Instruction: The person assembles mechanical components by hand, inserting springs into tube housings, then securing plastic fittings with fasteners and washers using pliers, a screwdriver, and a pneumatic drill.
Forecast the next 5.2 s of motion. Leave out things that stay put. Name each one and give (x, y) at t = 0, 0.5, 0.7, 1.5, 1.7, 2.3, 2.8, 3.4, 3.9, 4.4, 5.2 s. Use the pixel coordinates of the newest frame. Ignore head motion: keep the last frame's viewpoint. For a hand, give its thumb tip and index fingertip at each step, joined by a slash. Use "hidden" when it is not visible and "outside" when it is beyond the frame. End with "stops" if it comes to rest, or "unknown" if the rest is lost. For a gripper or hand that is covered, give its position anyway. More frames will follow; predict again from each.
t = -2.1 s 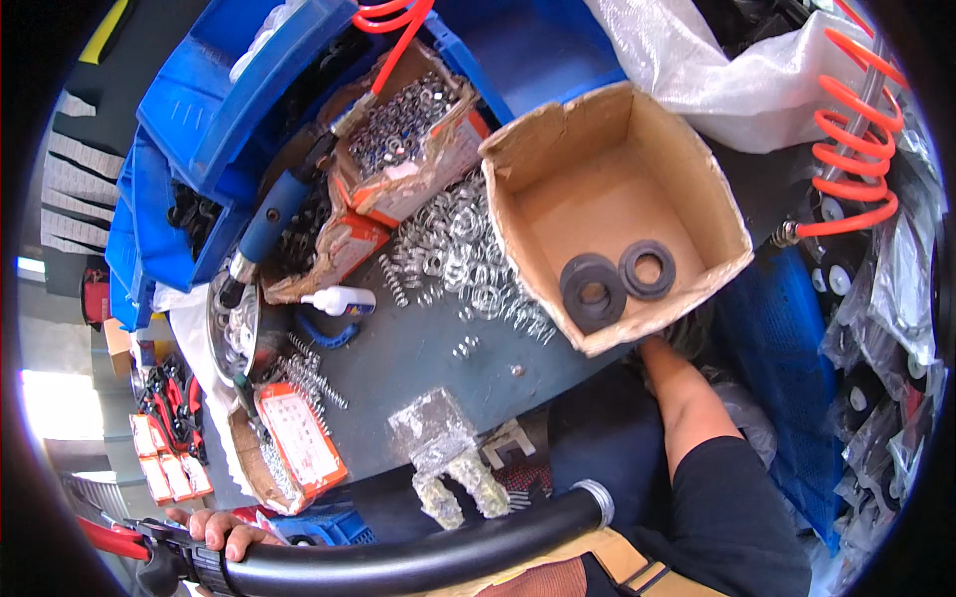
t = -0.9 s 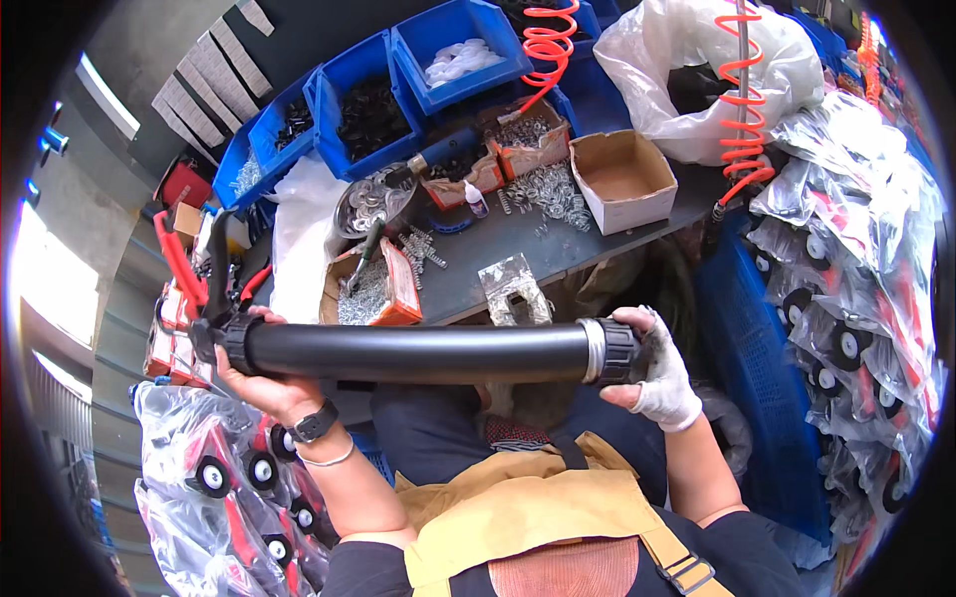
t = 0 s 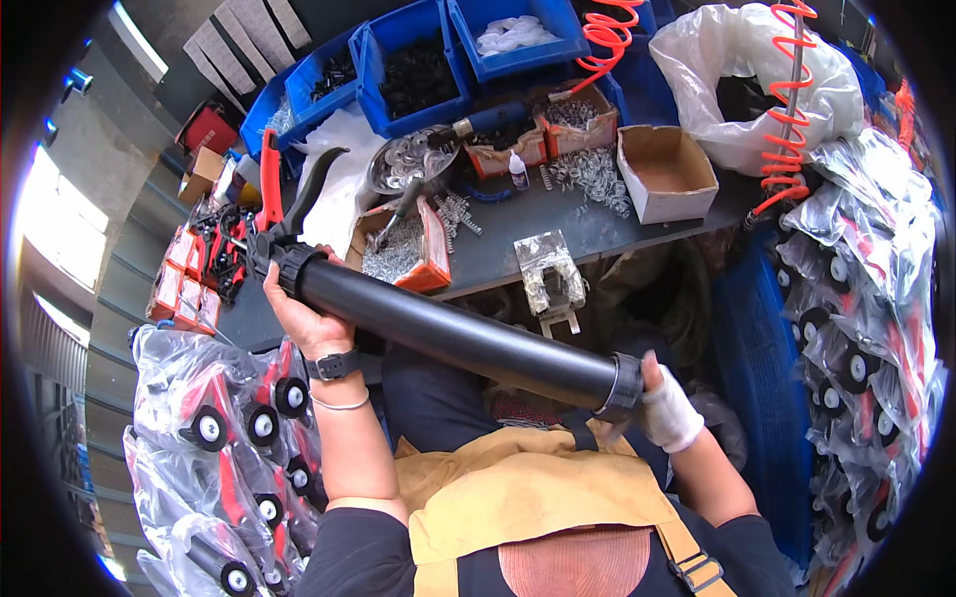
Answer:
black tube with red-lever handle: (433, 325) (393, 262) (393, 245) (596, 364) (595, 365) (443, 132) (520, 173) (539, 225) (526, 229) (490, 229) (537, 162)
black ribbed collar nut: (626, 388) (614, 341) (540, 411) hidden hidden hidden (542, 423) (598, 462) (594, 466) (577, 466) (603, 468)
clear plastic bag: hidden hidden hidden hidden hidden (297, 215) (326, 215) (306, 216) (314, 220) (323, 218) (405, 91)
left hand: (270, 262)/(298, 245) (268, 235)/(315, 198) (308, 195)/(361, 166) (560, 408)/(578, 334) (571, 404)/(578, 331) (317, 219)/(321, 217) (351, 230)/(354, 232) (359, 155)/(351, 144) (350, 155)/(369, 138) (344, 160)/(361, 117) (353, 165)/(337, 156)
right hand: (644, 359)/(595, 380) (632, 307)/(607, 317) (579, 387)/(572, 363) (650, 372)/(640, 342) (648, 267)/(620, 278) (453, 334)/(472, 260) (519, 364)/(537, 299) (587, 402)/(561, 361) (574, 405)/(554, 345) (539, 395)/(526, 336) (621, 325)/(546, 307)

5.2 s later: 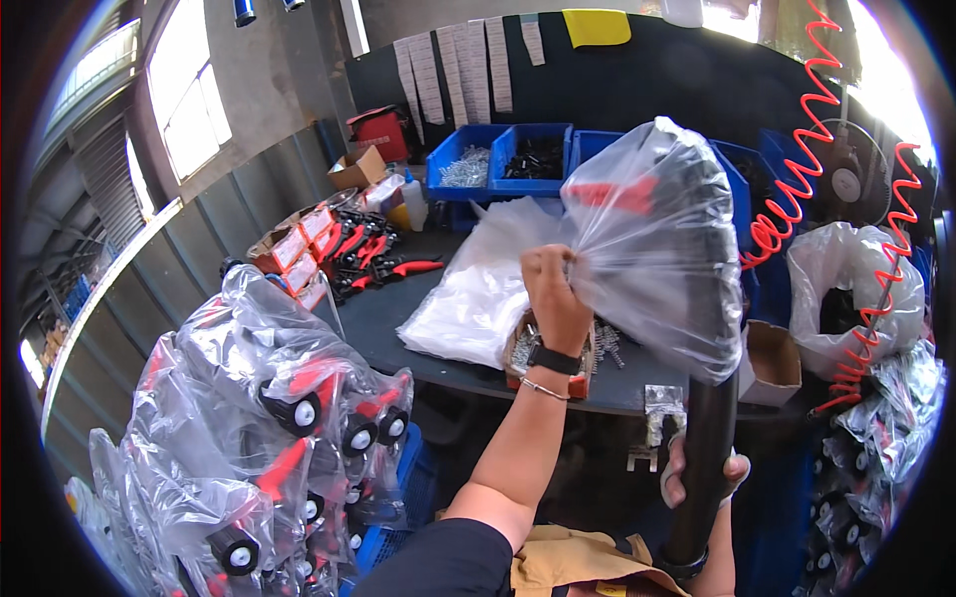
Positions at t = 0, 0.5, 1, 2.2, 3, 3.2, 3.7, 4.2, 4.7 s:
black tube with red-lever handle: (717, 336) (793, 372) (776, 374) hidden hidden hidden hidden hidden hidden
black ribbed collar nut: (680, 563) (709, 585) hidden hidden hidden hidden hidden hidden hidden
clear plastic bag: (665, 246) (767, 353) (780, 375) hidden hidden hidden hidden hidden hidden
bagged black and red assembly: hidden hidden (912, 389) (912, 389) (912, 389) (891, 398) (904, 404) hidden hidden
left hand: (580, 271)/(572, 257) outside (774, 284)/(797, 286) unknown
right hand: (732, 464)/(685, 440) (758, 505)/(722, 465) (715, 546)/(742, 461) unknown

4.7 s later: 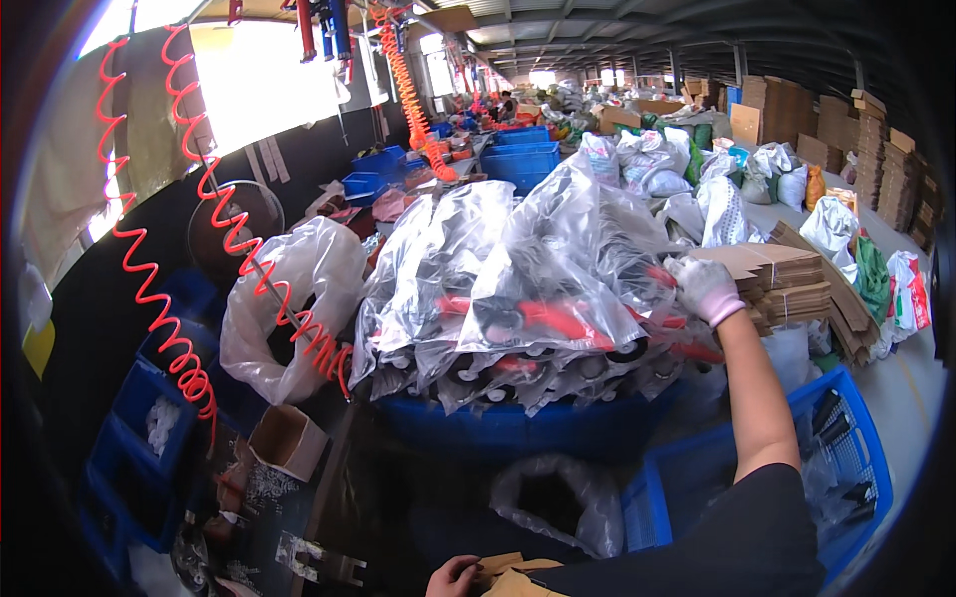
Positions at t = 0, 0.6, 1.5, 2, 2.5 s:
stack of clear plastic bags: (154, 572) (154, 572) (154, 572) outside outside
left hand: (470, 564)/(473, 556) (481, 566)/(483, 559) outside outside unknown
right hand: (676, 281)/(670, 265) (689, 298)/(677, 270) (317, 562)/(308, 558) outside outside

